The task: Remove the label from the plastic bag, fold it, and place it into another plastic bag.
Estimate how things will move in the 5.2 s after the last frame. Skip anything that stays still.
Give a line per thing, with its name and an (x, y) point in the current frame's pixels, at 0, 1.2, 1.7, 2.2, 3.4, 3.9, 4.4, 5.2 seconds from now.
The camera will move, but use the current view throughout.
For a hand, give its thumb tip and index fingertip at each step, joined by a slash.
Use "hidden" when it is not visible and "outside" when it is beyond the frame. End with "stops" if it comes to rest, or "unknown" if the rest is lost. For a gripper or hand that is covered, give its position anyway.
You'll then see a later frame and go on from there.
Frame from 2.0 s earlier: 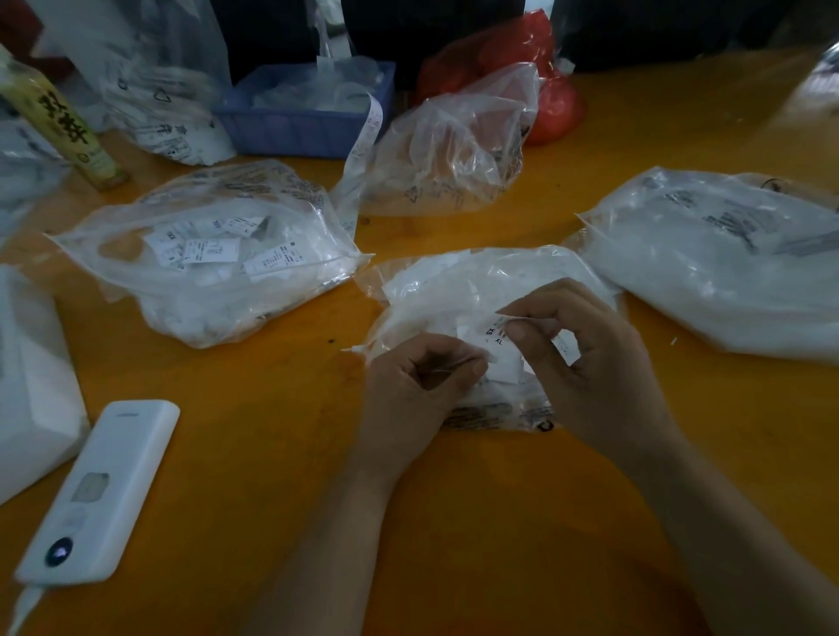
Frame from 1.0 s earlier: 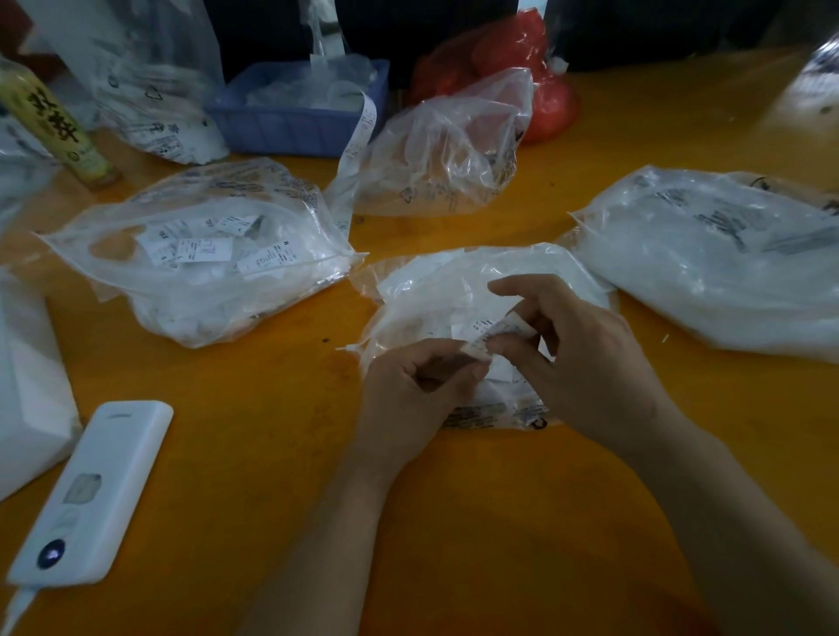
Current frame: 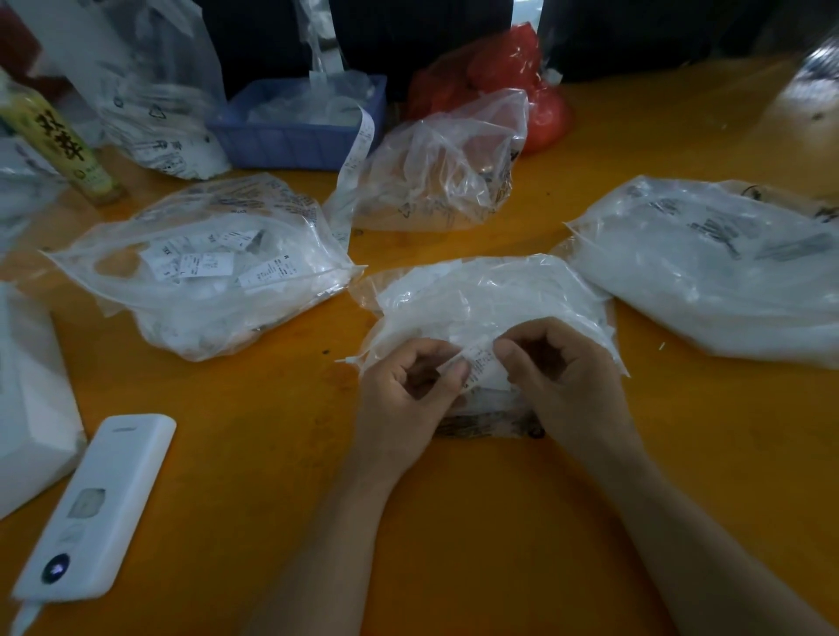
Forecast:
white printed label: (465, 363) hidden (231, 268) stops
small clear plastic pouch: hidden hidden hidden hidden (574, 311) (491, 365) (490, 370) (479, 365)
left hand: (465, 360)/(464, 350) (221, 256)/(193, 272) (451, 315)/(454, 326) (472, 356)/(482, 363) (461, 337)/(481, 332) (484, 361)/(488, 360) (485, 371)/(488, 368) (461, 349)/(462, 333)
right hand: (499, 347)/(499, 346) (500, 356)/(502, 342) (678, 264)/(691, 253) (719, 273)/(712, 295) (603, 280)/(589, 295) (498, 341)/(495, 319) (498, 346)/(496, 341) (504, 331)/(503, 340)

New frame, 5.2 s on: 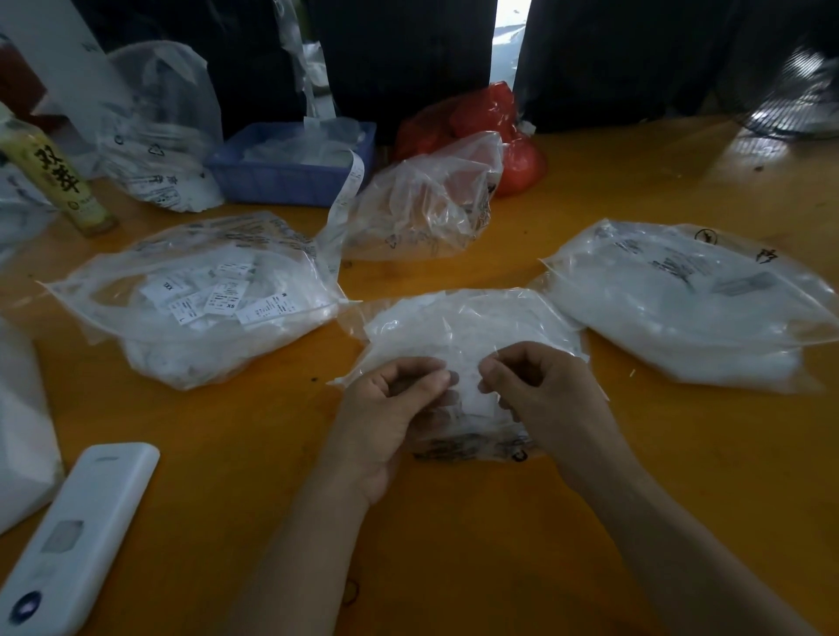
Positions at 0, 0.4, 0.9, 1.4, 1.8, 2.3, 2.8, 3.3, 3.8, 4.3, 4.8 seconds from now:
white printed label: hidden hidden (474, 368) (476, 361) (491, 372) (492, 343) (466, 366) (469, 375) (479, 375) (495, 361) (487, 363)
small clear plastic pouch: (463, 391) (432, 385) (440, 392) (450, 391) (457, 399) (468, 403) stops
left hand: (445, 375)/(447, 361) (414, 360)/(411, 351) (436, 366)/(437, 357) (445, 376)/(446, 361) (447, 372)/(462, 366) (469, 386)/(472, 371) (479, 397)/(472, 384) (471, 392)/(461, 373) (459, 375)/(459, 367) (468, 380)/(464, 365) (467, 386)/(468, 366)
right hand: (485, 358)/(484, 367) (478, 397)/(475, 362) (470, 384)/(479, 351) (476, 361)/(476, 340) (521, 345)/(492, 349) (494, 337)/(493, 326) (474, 364)/(475, 354) (483, 372)/(480, 357) (493, 371)/(491, 362) (499, 353)/(500, 344) (492, 358)/(493, 350)

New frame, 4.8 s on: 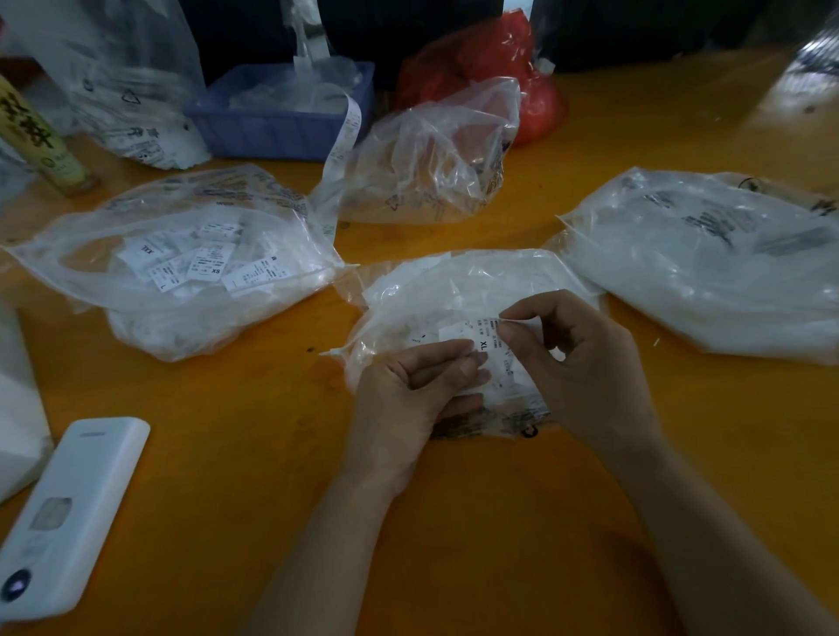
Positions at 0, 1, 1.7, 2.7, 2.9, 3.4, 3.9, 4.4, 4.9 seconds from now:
white printed label: (498, 333) (486, 375) (471, 355) (188, 254) (187, 263) stops
small clear plastic pouch: (477, 374) (479, 382) (469, 369) (189, 258) hidden hidden hidden hidden hidden
small clear plastic pouch: hidden hidden hidden hidden hidden hidden hidden (465, 349) (474, 374)
left hand: (475, 359)/(476, 336) (468, 356)/(472, 338) (460, 351)/(459, 332) (192, 240)/(188, 228) (388, 279)/(401, 270) (465, 337)/(483, 343) (465, 343)/(484, 348) (464, 340)/(482, 333) (448, 357)/(463, 363)
right hand: (503, 327)/(504, 318) (485, 359)/(483, 341) (484, 347)/(485, 339) (498, 342)/(497, 339) (489, 347)/(491, 324) (715, 248)/(717, 237) (741, 227)/(729, 224) (490, 337)/(487, 333) (494, 355)/(496, 333)

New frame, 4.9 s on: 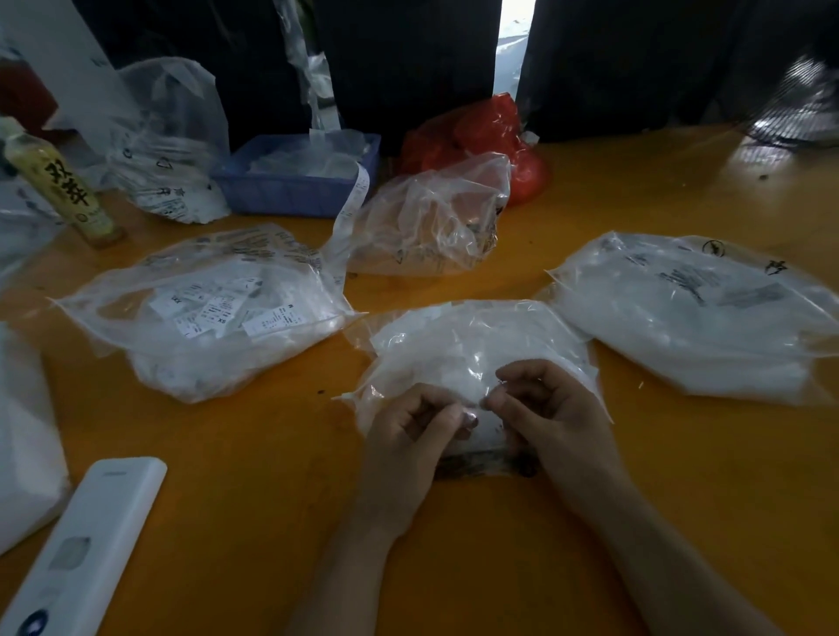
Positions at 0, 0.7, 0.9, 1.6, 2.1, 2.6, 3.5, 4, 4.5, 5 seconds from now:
white printed label: hidden hidden (489, 391) (496, 388) (499, 386) (515, 411) (540, 372) (526, 383) (502, 397) (496, 405)
small clear plastic pouch: (476, 414) (478, 420) (449, 415) (452, 407) (457, 406) (463, 409) (475, 410) (473, 409) (474, 414) (480, 420)
left hand: (453, 398)/(466, 404) (467, 399)/(469, 391) (439, 388)/(440, 378) (444, 397)/(436, 379) (440, 390)/(452, 379) (447, 390)/(456, 381) (461, 398)/(464, 377) (464, 395)/(464, 375) (461, 396)/(462, 375) (466, 404)/(469, 388)
right hand: (494, 397)/(495, 376) (491, 402)/(482, 407) (509, 382)/(501, 372) (507, 389)/(505, 373) (523, 390)/(530, 351) (524, 404)/(531, 402) (533, 376)/(522, 366) (528, 385)/(521, 393) (508, 397)/(507, 401) (496, 401)/(502, 407)

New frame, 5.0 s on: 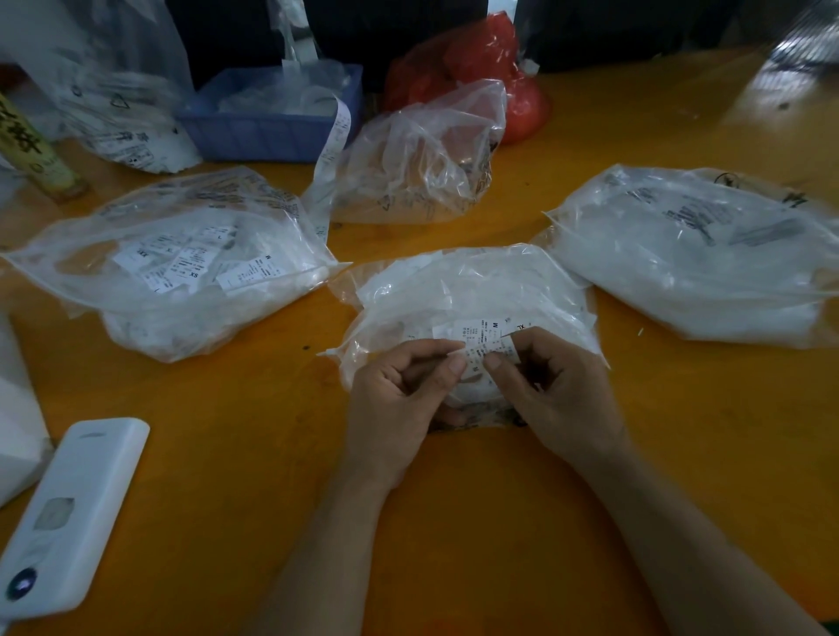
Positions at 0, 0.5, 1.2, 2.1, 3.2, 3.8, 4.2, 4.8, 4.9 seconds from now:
white printed label: (488, 355) (460, 367) (188, 256) (209, 261) stops
small clear plastic pouch: (471, 371) (461, 373) (189, 261) hidden hidden hidden hidden hidden hidden
small clear plastic pouch: hidden hidden hidden hidden (456, 351) (452, 366) (453, 371) (439, 368) (440, 366)
left hand: (456, 354)/(459, 338) (451, 345)/(451, 329) (199, 260)/(171, 243) (422, 334)/(441, 351) (438, 334)/(443, 336) (425, 336)/(435, 346) (434, 342)/(439, 337) (426, 346)/(421, 332) (428, 344)/(424, 330)
right hand: (488, 351)/(494, 358) (480, 359)/(473, 342) (518, 339)/(503, 331) (685, 246)/(690, 238) (472, 322)/(457, 346) (480, 343)/(476, 360) (471, 350)/(468, 360) (496, 327)/(495, 297) (477, 335)/(487, 291)

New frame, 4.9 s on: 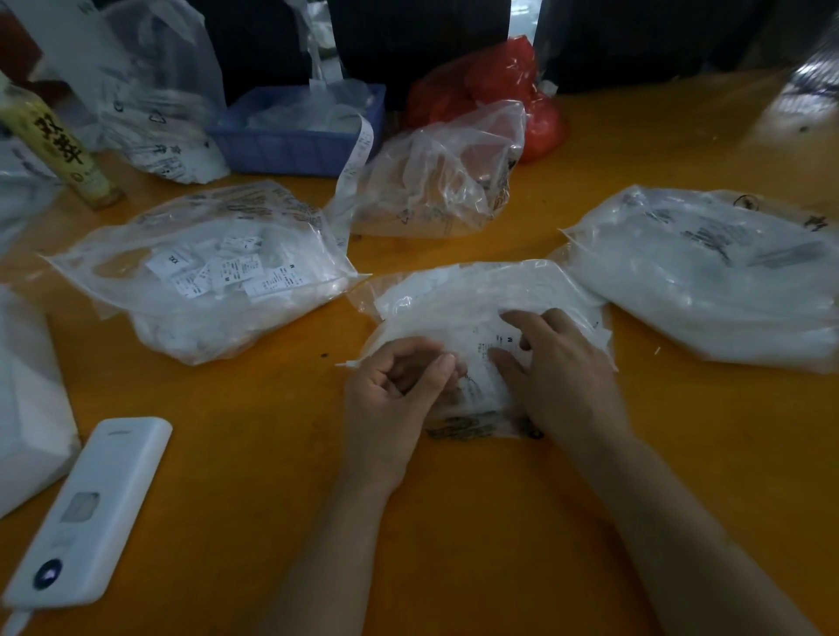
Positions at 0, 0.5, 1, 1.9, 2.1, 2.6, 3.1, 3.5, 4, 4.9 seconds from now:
white printed label: (498, 350) (517, 360) (511, 356) (511, 347) (513, 346) (495, 355) (495, 354) (489, 361) (462, 380) (220, 248)
small clear plastic pouch: (456, 378) (455, 376) (452, 373) (473, 378) (474, 380) (466, 383) (469, 388) (459, 385) (459, 389) (220, 253)
left hand: (445, 355)/(441, 341) (440, 351)/(443, 345) (436, 351)/(440, 338) (459, 363)/(465, 346) (459, 366)/(467, 348) (455, 360)/(462, 341) (461, 365)/(466, 354) (444, 347)/(457, 343) (449, 351)/(459, 343) (192, 226)/(165, 227)
right hand: (492, 348)/(503, 305) (498, 357)/(517, 358) (520, 344)/(527, 343) (504, 351)/(507, 345) (505, 351)/(505, 346) (499, 352)/(498, 351) (499, 352)/(507, 345) (492, 359)/(497, 355) (487, 362)/(481, 355) (505, 360)/(480, 352)

